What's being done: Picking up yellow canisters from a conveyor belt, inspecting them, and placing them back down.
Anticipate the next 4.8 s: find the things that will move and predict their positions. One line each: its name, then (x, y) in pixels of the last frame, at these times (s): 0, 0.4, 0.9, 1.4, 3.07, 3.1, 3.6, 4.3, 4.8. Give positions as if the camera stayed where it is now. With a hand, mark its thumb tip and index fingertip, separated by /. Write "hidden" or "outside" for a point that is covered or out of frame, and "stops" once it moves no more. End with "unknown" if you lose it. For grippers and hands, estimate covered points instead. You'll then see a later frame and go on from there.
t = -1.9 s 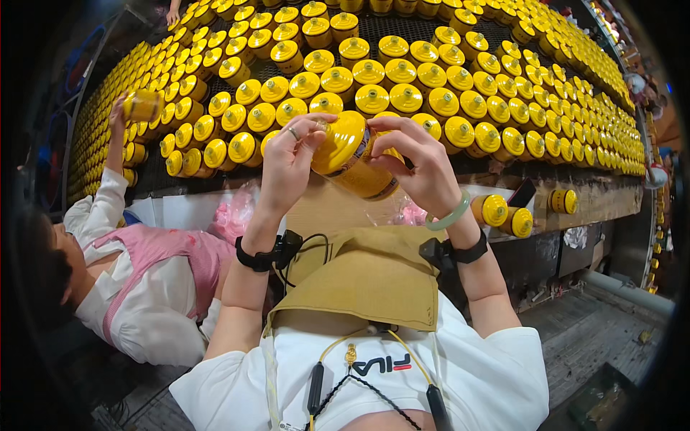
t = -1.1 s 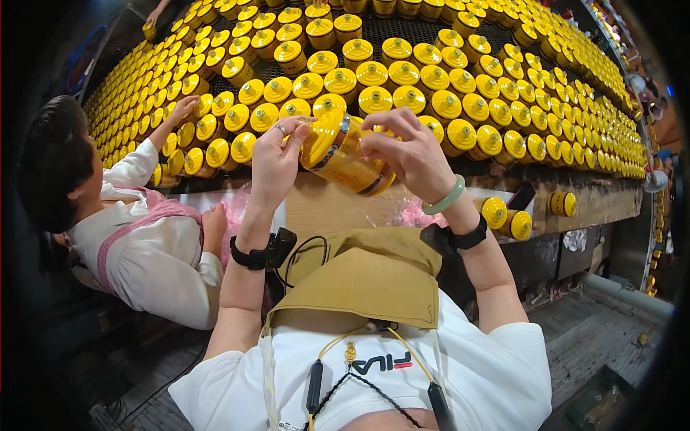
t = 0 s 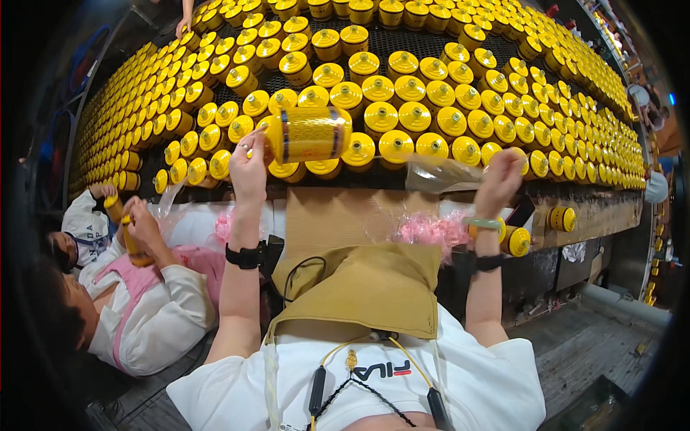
yellow canister: (307, 135) (293, 44) (397, 27) (393, 47) stops
yellow canister: (354, 40) (354, 40) (354, 40) (356, 39) (322, 197) (321, 198) (313, 209) (310, 213) (307, 191)
left hand: (257, 136)/(264, 132) (254, 43)/(255, 43) (393, 21)/(390, 21) (359, 32)/(355, 27) (280, 145)/(304, 145) (280, 148)/(304, 147) (271, 158)/(293, 158) (270, 157)/(289, 161) (269, 149)/(284, 151)
right hand: (494, 158)/(491, 161) (412, 239)/(413, 229) (415, 237)/(415, 232) (399, 219)/(402, 216) (337, 203)/(333, 169) (336, 205)/(331, 171) (329, 212)/(332, 192) (327, 198)/(326, 187) (324, 195)/(324, 184)

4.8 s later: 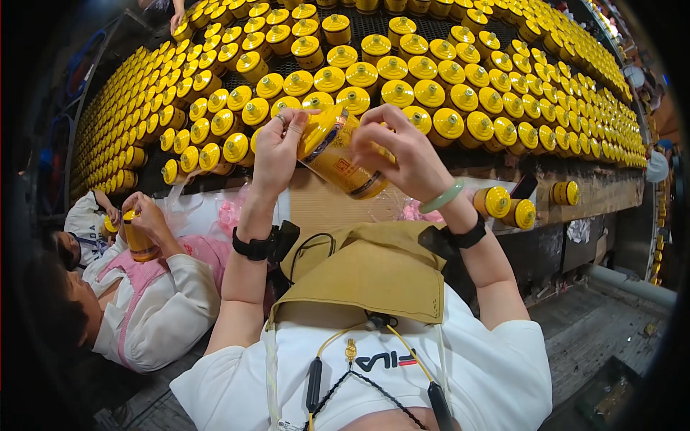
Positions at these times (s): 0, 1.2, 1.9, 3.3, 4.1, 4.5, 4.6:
yellow canister: (343, 153) (306, 106) (372, 2) (372, 28) stops
yellow canister: (336, 28) (336, 28) (336, 28) (332, 6) (325, 159) (330, 167) (327, 167)
left hand: (301, 114)/(314, 118) (258, 104)/(265, 104) (365, 1)/(360, 2) outside/(301, 2) (296, 123)/(302, 125) (302, 131)/(307, 133) (299, 130)/(303, 132)
right hand: (365, 152)/(366, 140) (444, 128)/(448, 128) (409, 224)/(409, 218) (409, 220)/(410, 212) (333, 166)/(331, 142) (343, 170)/(340, 154) (341, 172)/(338, 157)

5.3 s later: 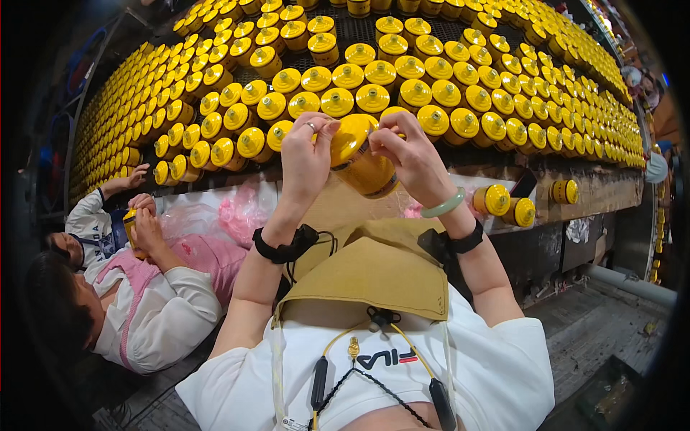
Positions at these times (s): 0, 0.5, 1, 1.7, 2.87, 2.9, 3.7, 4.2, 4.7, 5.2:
yellow canister: (363, 155) (349, 139) (352, 137) (348, 141) (346, 141) (345, 141) (328, 117) (341, 153) (325, 124) (330, 139)
clear plastic film: hidden hidden hidden hidden hidden hidden (354, 151) (422, 92) (414, 125) (381, 132)
left hand: (332, 122)/(329, 126) (302, 114)/(304, 124) (320, 126)/(322, 132) (314, 136)/(314, 140) (311, 139)/(314, 144) (312, 139)/(315, 144) (278, 130)/(289, 126) (289, 132)/(302, 126) (268, 128)/(279, 123) (278, 137)/(289, 131)
right hand: (384, 154)/(381, 147) (409, 148)/(412, 139) (360, 147)/(360, 133) (363, 145)/(361, 139) (355, 159)/(356, 147) (355, 160)/(355, 148) (370, 177)/(360, 164) (423, 87)/(412, 65) (403, 135)/(412, 112) (368, 148)/(374, 136)

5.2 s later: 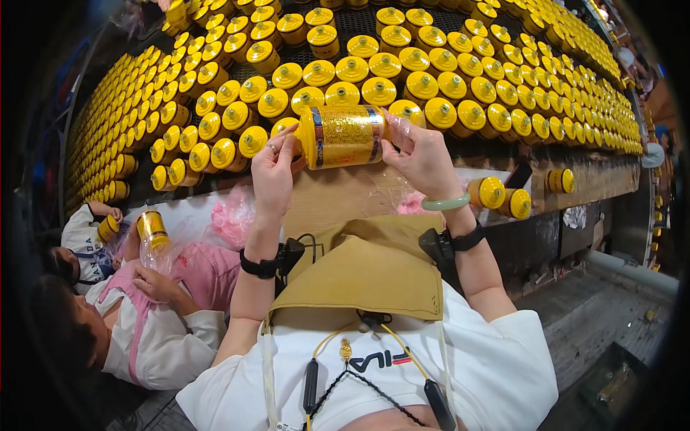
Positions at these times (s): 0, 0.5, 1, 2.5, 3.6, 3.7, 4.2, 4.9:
yellow canister: (343, 137) (336, 130) (337, 141) (325, 150) (327, 179) (330, 188) (320, 177) (299, 175)
clear plastic film: (399, 129) (394, 123) (391, 88) hidden (385, 124) (379, 123) (441, 185) (364, 167)
left hand: (289, 137)/(299, 130) (277, 138)/(287, 128) (282, 139)/(294, 134) (287, 147)/(294, 139) (312, 198)/(318, 195) (318, 209)/(328, 194) (303, 190)/(306, 184) (256, 176)/(259, 175)
right hand: (387, 146)/(391, 134) (385, 141)/(391, 125) (398, 106)/(392, 92) (352, 133)/(352, 128) (408, 104)/(394, 107) (408, 99)/(394, 102) (461, 120)/(442, 119) (344, 172)/(337, 162)

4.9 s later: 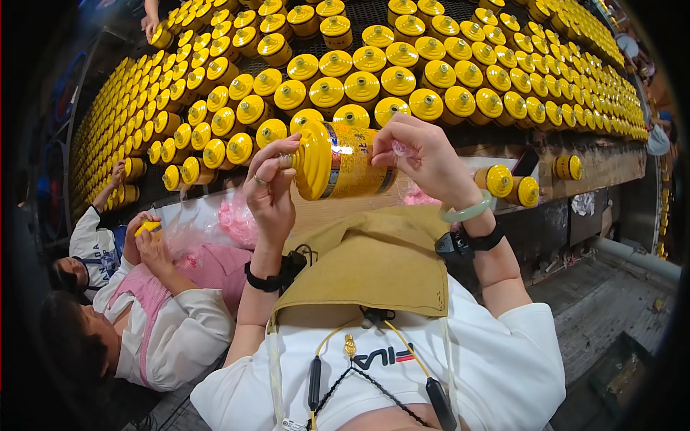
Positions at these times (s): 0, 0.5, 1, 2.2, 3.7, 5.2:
yellow canister: (343, 161) (332, 126) (303, 3) (376, 16) stops
yellow canister: (336, 31) (336, 31) (336, 31) (342, 21) (314, 111) (275, 159)
clear plastic film: (405, 152) (413, 120) hidden hidden hidden hidden
left hand: (289, 165)/(292, 163) (275, 135)/(283, 127) (252, 15)/(255, 9) (329, 28)/(324, 22) (273, 94)/(284, 85) (262, 122)/(267, 125)
right hand: (384, 158)/(378, 147) (409, 113)/(409, 116) (423, 197)/(427, 185) (420, 203)/(419, 191) (398, 100)/(332, 121) (324, 156)/(319, 149)

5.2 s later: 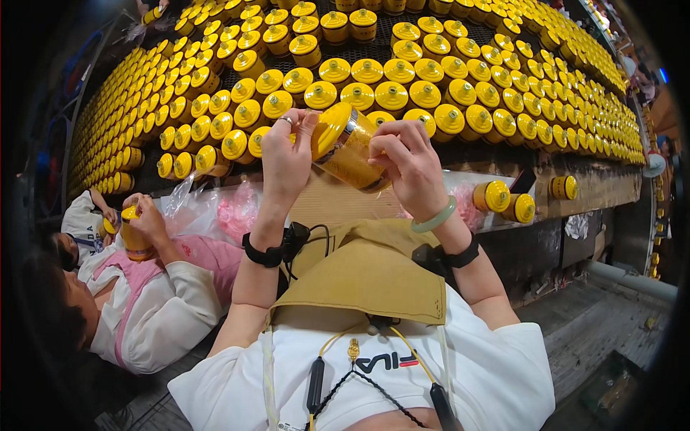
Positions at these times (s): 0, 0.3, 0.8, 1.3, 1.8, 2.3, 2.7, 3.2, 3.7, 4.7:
yellow canister: (350, 148) (350, 150) (340, 125) (351, 155) (322, 110) (338, 95) (347, 104) (356, 126) (351, 141) (334, 142)
clear plastic film: hidden hidden (340, 167) (402, 100) (423, 153) (391, 148) hidden hidden hidden hidden
left hand: (315, 115)/(315, 120) (316, 117)/(310, 126) (282, 118)/(287, 128) (303, 119)/(313, 122) (269, 99)/(282, 104) (283, 79)/(293, 82) (285, 98)/(298, 101) (301, 124)/(315, 130) (300, 143)/(311, 148) (281, 144)/(290, 151)
right hand: (377, 156)/(376, 148) (363, 167)/(359, 152) (374, 187)/(361, 178) (419, 101)/(407, 88) (419, 159)/(413, 151) (393, 163)/(405, 163) (415, 219)/(420, 219) (404, 163)/(418, 125) (391, 159)/(399, 122) (381, 155)/(385, 136)

